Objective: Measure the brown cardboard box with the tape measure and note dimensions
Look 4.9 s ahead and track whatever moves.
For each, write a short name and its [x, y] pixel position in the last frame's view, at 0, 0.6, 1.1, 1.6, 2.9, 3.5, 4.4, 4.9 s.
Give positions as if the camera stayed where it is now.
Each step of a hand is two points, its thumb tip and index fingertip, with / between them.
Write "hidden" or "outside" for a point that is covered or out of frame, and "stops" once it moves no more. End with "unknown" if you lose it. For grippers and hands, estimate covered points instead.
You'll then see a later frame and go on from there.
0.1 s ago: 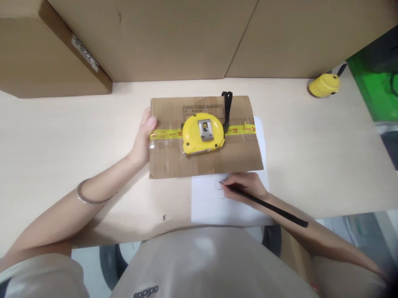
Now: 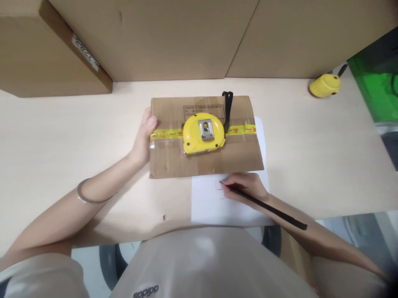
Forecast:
black pen: [264, 205] [263, 209] [262, 206] [261, 206] [261, 204] [260, 203] [261, 206] [238, 193]
right hand: [224, 183]/[226, 191] [225, 184]/[227, 192] [225, 184]/[226, 191] [224, 183]/[224, 189] [224, 183]/[225, 190] [224, 183]/[225, 190] [225, 183]/[226, 190] [254, 169]/[252, 176]

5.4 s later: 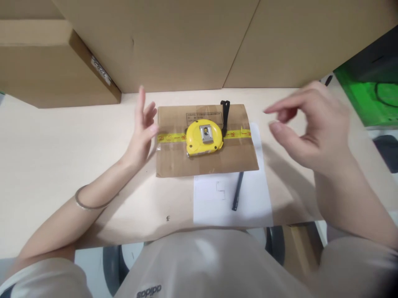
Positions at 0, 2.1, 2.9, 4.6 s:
small brown cardboard box with yellow tape: [205, 140] [205, 140] [205, 140] [224, 128]
yellow tape measure with black strap: [204, 137] [222, 139] [227, 91] hidden
left hand: [160, 132]/[147, 94] [152, 141]/[165, 124] [221, 207]/[226, 176] [176, 169]/[157, 92]
right hand: [264, 127]/[256, 118] [215, 152]/[204, 146] [220, 103]/[209, 100] unknown

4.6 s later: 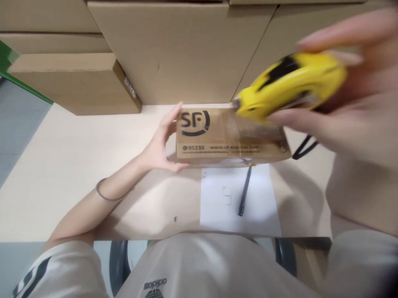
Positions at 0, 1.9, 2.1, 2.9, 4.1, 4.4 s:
small brown cardboard box with yellow tape: [231, 137] hidden [214, 149] [210, 146] stops
yellow tape measure with black strap: hidden [219, 143] [207, 154] [205, 150] stops
black pen: [245, 191] [245, 191] [245, 191] [245, 191] [266, 198] [264, 202]

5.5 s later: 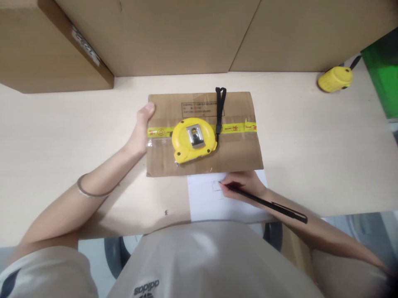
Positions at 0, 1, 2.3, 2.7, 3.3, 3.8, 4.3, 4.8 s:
black pen: [263, 201] [257, 195] [256, 195] [263, 201] [268, 194] [268, 196] [269, 196] [267, 193]

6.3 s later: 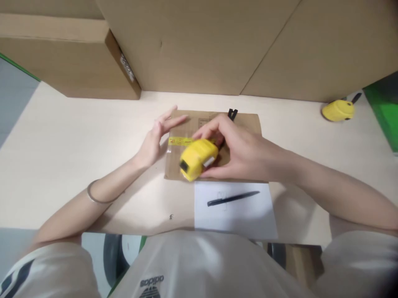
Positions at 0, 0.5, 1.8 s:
yellow tape measure with black strap: [199, 159] [178, 132] [242, 157]
left hand: [155, 120]/[184, 119] [150, 121]/[180, 116] [180, 161]/[191, 152]
right hand: [198, 172]/[194, 139] [174, 143]/[165, 125] [242, 164]/[222, 160]

